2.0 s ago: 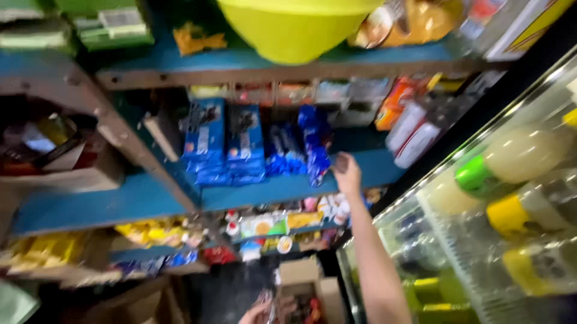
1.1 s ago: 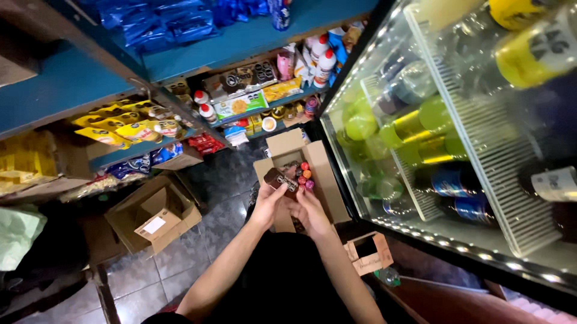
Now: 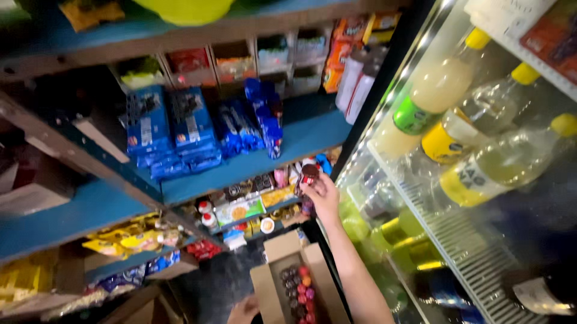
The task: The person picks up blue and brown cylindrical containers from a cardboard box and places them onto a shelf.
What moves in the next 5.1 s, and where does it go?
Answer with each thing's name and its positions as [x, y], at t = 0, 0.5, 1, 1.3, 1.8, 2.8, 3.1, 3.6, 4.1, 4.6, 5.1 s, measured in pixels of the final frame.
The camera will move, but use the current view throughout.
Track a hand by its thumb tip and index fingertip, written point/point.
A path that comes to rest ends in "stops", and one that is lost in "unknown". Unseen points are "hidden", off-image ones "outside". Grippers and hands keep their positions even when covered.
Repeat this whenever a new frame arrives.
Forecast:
brown cylindrical container: [309, 175] [290, 117] [286, 121] stops
brown cylindrical container: hidden hidden hidden hidden hidden hidden hidden [309, 287] [320, 295] [346, 275] [316, 204]
brown cylindrical container: hidden hidden hidden hidden hidden hidden hidden [303, 305] [306, 315] [301, 320] [285, 304]
right hand: [301, 186]/[309, 172] [287, 130]/[297, 115] [299, 148]/[308, 132] [313, 209]/[318, 198] outside outside outside outside/[327, 315] [323, 301]/[324, 292] [351, 273]/[338, 257] [307, 213]/[315, 192]

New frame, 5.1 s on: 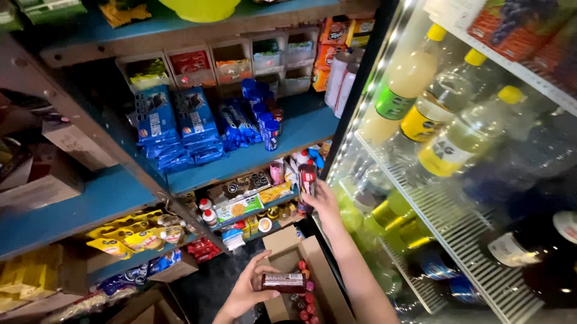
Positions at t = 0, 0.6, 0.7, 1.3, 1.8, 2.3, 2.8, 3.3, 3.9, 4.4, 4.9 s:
brown cylindrical container: [307, 183] [287, 130] [286, 128] [282, 126] stops
brown cylindrical container: [283, 282] [274, 266] [273, 265] [262, 245] [266, 237] [280, 214] [303, 149] [287, 102] [276, 100] hidden hidden
left hand: [278, 289]/[272, 252] [270, 270]/[265, 241] [269, 268]/[264, 240] [259, 251]/[251, 226] [266, 230]/[262, 224] [269, 207]/[263, 199] [245, 195]/[237, 169] [246, 203]/[238, 170] [250, 204]/[239, 171] [246, 205]/[238, 172] [258, 204]/[256, 186]
right hand: [301, 195]/[307, 178] [283, 144]/[292, 132] [282, 143]/[290, 130] [292, 160]/[300, 148] [263, 253]/[269, 232] [275, 232]/[280, 215] [295, 162]/[302, 151] [281, 110]/[287, 102] [275, 106]/[275, 96] [285, 127]/[290, 117] [312, 216]/[315, 208]

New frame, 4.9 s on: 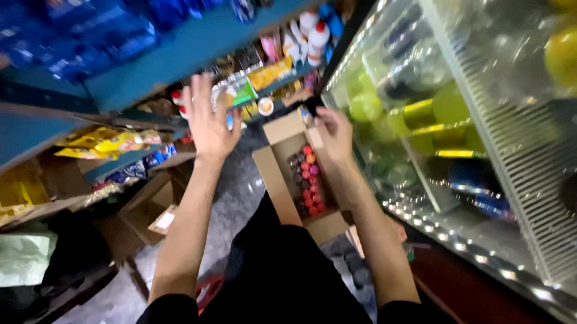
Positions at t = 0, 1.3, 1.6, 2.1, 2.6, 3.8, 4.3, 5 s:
brown cylindrical container: hidden hidden hidden [298, 166] [307, 194] [301, 40] outside outside
brown cylindrical container: hidden hidden hidden hidden [301, 208] [274, 211] [274, 186] [267, 184]
left hand: [237, 113]/[228, 88] [308, 163]/[303, 153] [302, 165]/[302, 156] [301, 171]/[300, 159] [296, 197]/[296, 185] [261, 207]/[268, 186] [257, 178]/[265, 161] [256, 179]/[264, 165]
right hand: [315, 120]/[319, 109] [313, 247]/[316, 244] [313, 247]/[316, 243] [310, 235]/[313, 234] [322, 208]/[326, 196] [294, 68]/[304, 42] outside outside

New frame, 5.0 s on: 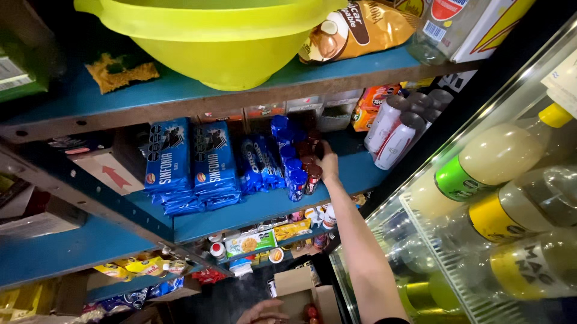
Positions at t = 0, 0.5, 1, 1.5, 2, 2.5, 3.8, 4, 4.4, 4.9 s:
brown cylindrical container: [285, 322] [282, 318] [292, 313] [310, 312] [308, 286] [336, 170] hidden hidden hidden hidden
left hand: [275, 315]/[283, 301] [266, 310]/[278, 298] [273, 296]/[284, 296] outside/[298, 317] outside/[300, 305] outside/[284, 318] outside outside outside outside/[300, 315]
right hand: [313, 155]/[316, 140] [328, 178]/[334, 166] outside/[299, 306] [315, 320]/[326, 298] [301, 297]/[311, 274] [332, 174]/[341, 161] [335, 315]/[339, 303] outside outside outside

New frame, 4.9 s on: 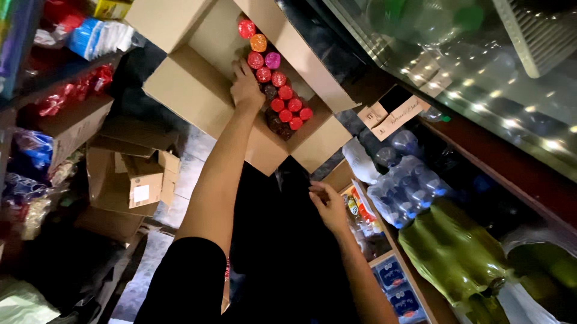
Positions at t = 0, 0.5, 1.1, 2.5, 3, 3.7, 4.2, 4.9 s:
brown cylindrical container: hidden hidden [271, 123] outside hidden hidden hidden hidden
brown cylindrical container: hidden hidden [253, 120] [182, 193] [102, 204] [111, 182] [66, 174] [107, 86]
left hand: [264, 99]/[242, 59] [256, 93]/[237, 67] [270, 133]/[239, 102] [218, 241]/[142, 156] [109, 239]/[63, 175] [103, 208]/[80, 146] [96, 199]/[35, 145] [149, 191]/[90, 138]
right hand: [311, 193]/[311, 183] [309, 196]/[311, 184] [303, 190]/[310, 175] [242, 222]/[250, 185] unknown

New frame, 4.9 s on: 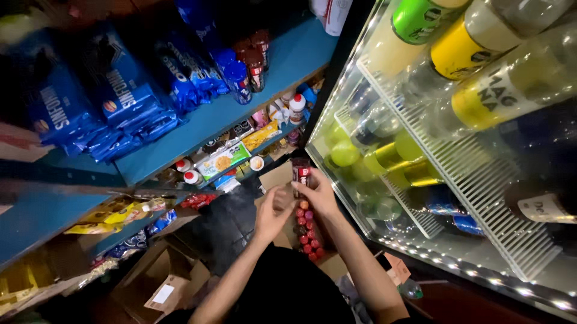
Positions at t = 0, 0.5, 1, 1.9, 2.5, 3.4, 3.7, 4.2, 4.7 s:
brown cylindrical container: [301, 177] [284, 73] [272, 69] [275, 76] hidden hidden hidden hidden hidden
brown cylindrical container: hidden hidden hidden hidden hidden hidden [305, 236] [323, 269] [335, 293]
left hand: [295, 205]/[286, 188] [293, 215]/[292, 205] [291, 209]/[290, 202] [297, 223]/[295, 216] [305, 239]/[303, 237] [298, 236]/[301, 231] [301, 240]/[304, 231] [325, 254]/[323, 251] [300, 261]/[298, 262]
right hand: [291, 183]/[298, 169] [276, 84]/[289, 64] [269, 86]/[278, 66] [305, 163]/[312, 152] [326, 290]/[331, 284] [330, 307]/[333, 302] [323, 288]/[326, 283] [326, 269]/[321, 267] [337, 292]/[339, 293]

